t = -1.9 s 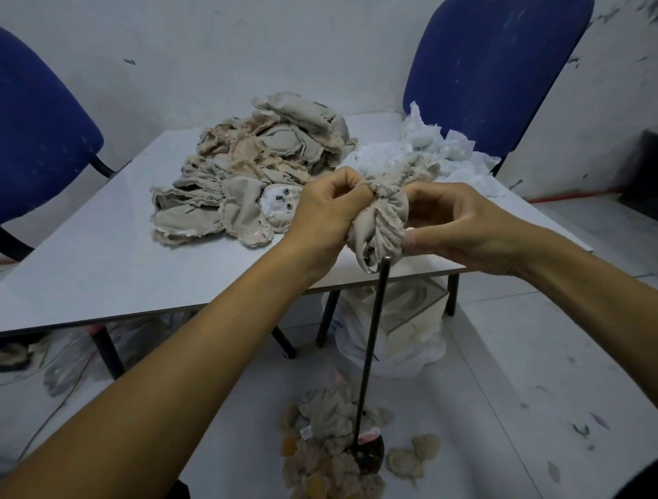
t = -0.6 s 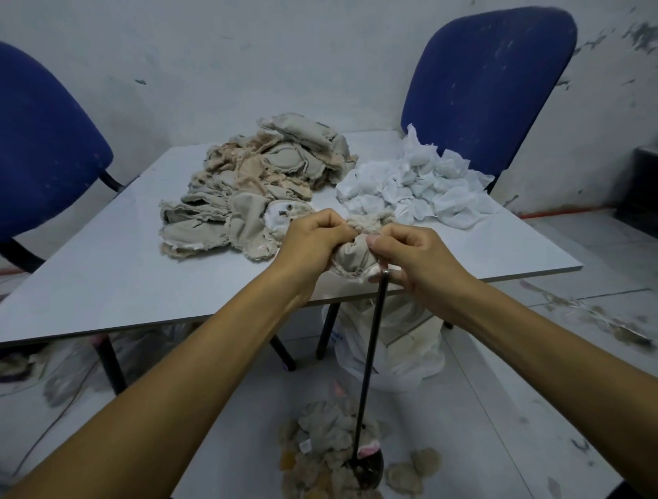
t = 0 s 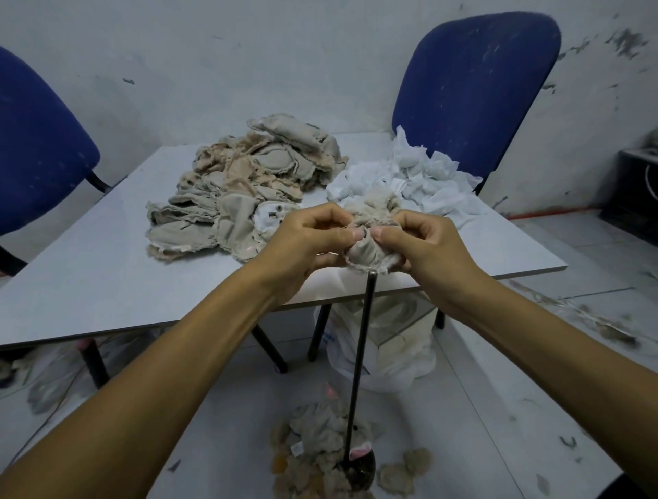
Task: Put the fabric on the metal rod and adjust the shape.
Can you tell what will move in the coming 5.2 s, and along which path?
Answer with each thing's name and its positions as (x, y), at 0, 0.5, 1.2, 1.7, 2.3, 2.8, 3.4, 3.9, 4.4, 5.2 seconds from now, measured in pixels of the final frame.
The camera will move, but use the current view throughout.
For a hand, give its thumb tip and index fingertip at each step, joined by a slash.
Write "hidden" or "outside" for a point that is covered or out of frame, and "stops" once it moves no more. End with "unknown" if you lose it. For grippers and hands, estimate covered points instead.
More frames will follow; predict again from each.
grey plush elephant skin with pink hat: (370, 239) (356, 242) (341, 247) (350, 236) (339, 254) (346, 248) (343, 241) (339, 237) (343, 236) (345, 246)
left hand: (366, 242)/(354, 235) (348, 234)/(345, 238) (332, 255)/(325, 245) (358, 262)/(349, 257) (330, 250)/(329, 250) (351, 253)/(332, 257) (345, 246)/(337, 254) (342, 260)/(333, 260) (333, 258)/(336, 257) (347, 265)/(342, 262)
right hand: (371, 230)/(386, 245) (354, 244)/(364, 252) (345, 260)/(347, 259) (360, 242)/(364, 251) (344, 274)/(347, 268) (350, 260)/(364, 270) (348, 250)/(358, 264) (349, 252)/(352, 265) (346, 247)/(361, 259) (352, 246)/(364, 261)

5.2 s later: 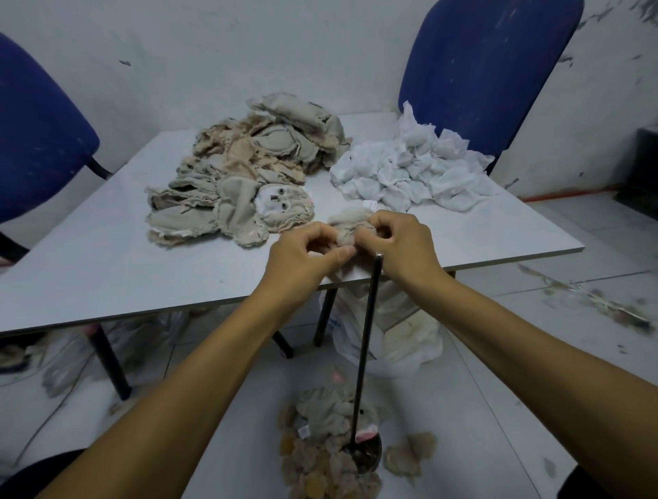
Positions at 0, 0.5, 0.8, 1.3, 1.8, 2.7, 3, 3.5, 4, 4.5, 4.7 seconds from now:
grey plush elephant skin with pink hat: (350, 228) (353, 215) (341, 223) (334, 214) (347, 230) (366, 211) (369, 256) (375, 266) (378, 285) (382, 280) (365, 270)
left hand: (351, 249)/(346, 245) (358, 243)/(345, 228) (348, 248)/(339, 215) (306, 227)/(300, 214) (347, 219)/(335, 216) (359, 239)/(350, 205) (351, 307)/(349, 267) (381, 284)/(377, 276) (366, 306)/(360, 286) (367, 290)/(369, 239) (341, 260)/(346, 255)
right hand: (357, 229)/(369, 245) (363, 220)/(371, 234) (365, 214)/(369, 213) (418, 196)/(418, 184) (363, 214)/(388, 149) (387, 224)/(392, 200) (377, 286)/(360, 276) (391, 289)/(390, 288) (384, 293)/(390, 266) (387, 268)/(399, 233) (378, 264)/(393, 231)

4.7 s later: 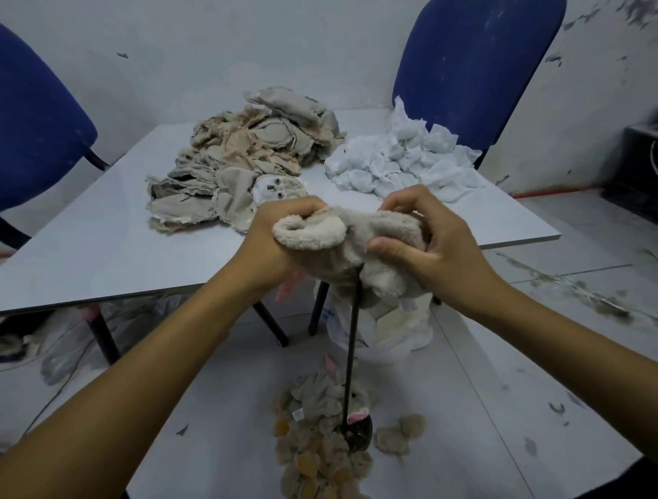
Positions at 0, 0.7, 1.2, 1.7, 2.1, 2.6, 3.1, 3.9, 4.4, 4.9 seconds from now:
grey plush elephant skin with pink hat: (355, 249) (351, 282) (361, 267) (358, 283) (356, 277) (356, 274) (341, 279) (354, 289) (336, 214) (316, 244)
left hand: (333, 241)/(337, 235) (333, 279)/(353, 268) (346, 257)/(371, 212) (362, 289)/(361, 265) (351, 302)/(358, 267) (348, 269)/(338, 262) (361, 240)/(353, 230) (338, 302)/(363, 293) (331, 169)/(327, 168) (310, 199)/(321, 199)
right hand: (366, 243)/(381, 213) (361, 285)/(396, 286) (378, 258)/(382, 241) (363, 280)/(369, 253) (367, 265)/(371, 246) (366, 272)/(364, 235) (366, 279)/(358, 266) (362, 287)/(359, 278) (363, 176)/(362, 171) (379, 201)/(378, 177)

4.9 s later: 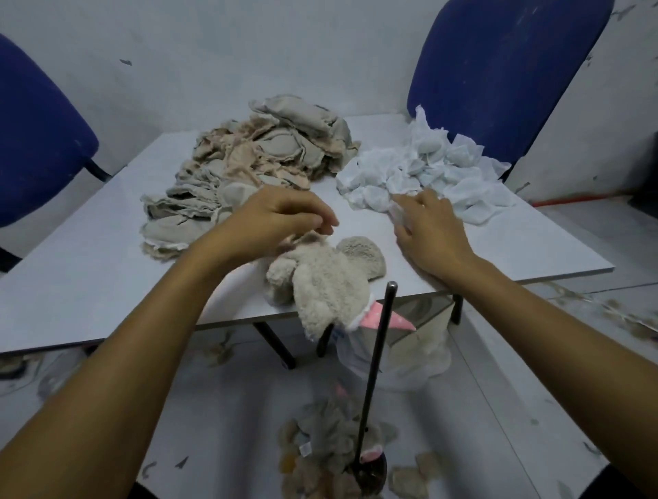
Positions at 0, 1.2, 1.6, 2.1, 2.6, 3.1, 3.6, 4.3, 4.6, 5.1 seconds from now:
grey plush elephant skin with pink hat: (327, 278) (357, 271) (345, 277) (343, 274) (344, 272) (345, 270) (349, 273) (343, 266) stops
small white pouch: (399, 211) (391, 201) (369, 237) (367, 248) (361, 250) (355, 248) (362, 246) (355, 252) (352, 254) (347, 258)
left hand: (320, 227)/(334, 226) (355, 244)/(357, 247) (346, 246)/(358, 250) (344, 244)/(344, 231) (344, 241)/(339, 233) (348, 238)/(340, 232) (348, 239)/(342, 232) (335, 237)/(332, 234) stops
right hand: (398, 224)/(396, 196) (385, 203)/(374, 186) (376, 248)/(357, 220) (355, 260)/(365, 254) (357, 261)/(365, 259) (351, 255)/(348, 251) (357, 253)/(351, 236) (342, 260)/(338, 250) (338, 252)/(333, 246) (363, 264)/(338, 239)

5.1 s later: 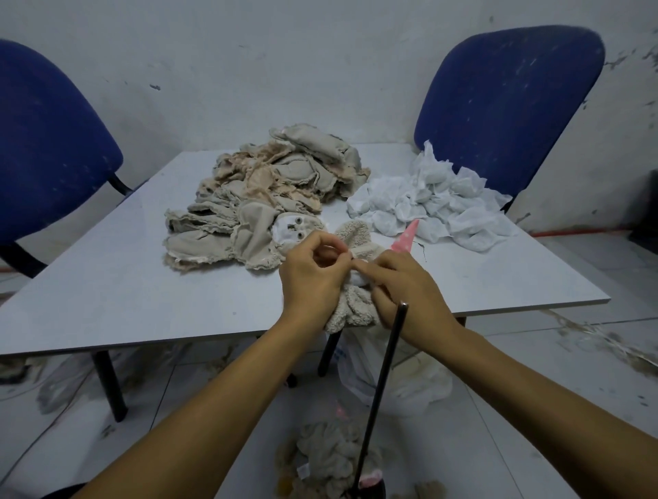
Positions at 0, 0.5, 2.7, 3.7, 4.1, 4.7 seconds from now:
grey plush elephant skin with pink hat: (356, 286) (356, 284) (345, 273) (390, 242) (383, 249) (335, 471)
inside-out beige plush skin with white face: (276, 236) (276, 236) (276, 236) (276, 236) (276, 236) (325, 254)
left hand: (346, 256)/(347, 251) (347, 256)/(353, 250) (332, 261)/(342, 267) (347, 215)/(352, 239) (329, 220)/(346, 228) (343, 284)/(354, 265)
right hand: (372, 284)/(350, 260) (371, 283)/(352, 260) (359, 291)/(366, 233) (434, 184)/(440, 218) (423, 195)/(436, 214) (369, 278)/(368, 246)

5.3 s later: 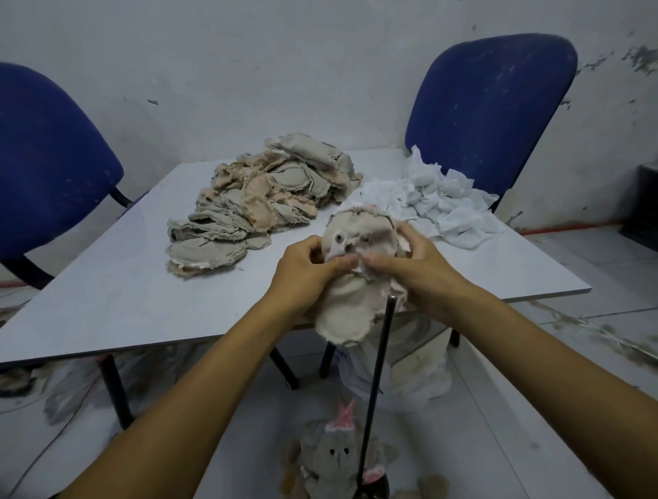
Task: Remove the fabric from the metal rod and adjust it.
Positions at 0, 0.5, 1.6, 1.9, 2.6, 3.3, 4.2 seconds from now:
inside-out beige plush skin with white face: (358, 273) (364, 276) (355, 280) (356, 297) (384, 274) (395, 327) (403, 262)
left hand: (366, 263)/(344, 258) (363, 250)/(349, 249) (345, 261)/(358, 254) (352, 284)/(355, 291) (370, 272)/(357, 256) (371, 342)/(364, 340) (375, 269)/(354, 273)
right hand: (363, 260)/(367, 228) (373, 267)/(368, 261) (367, 265)/(355, 260) (356, 270)/(363, 285) (393, 278)/(398, 275) (401, 343)/(406, 334) (397, 263)/(419, 280)

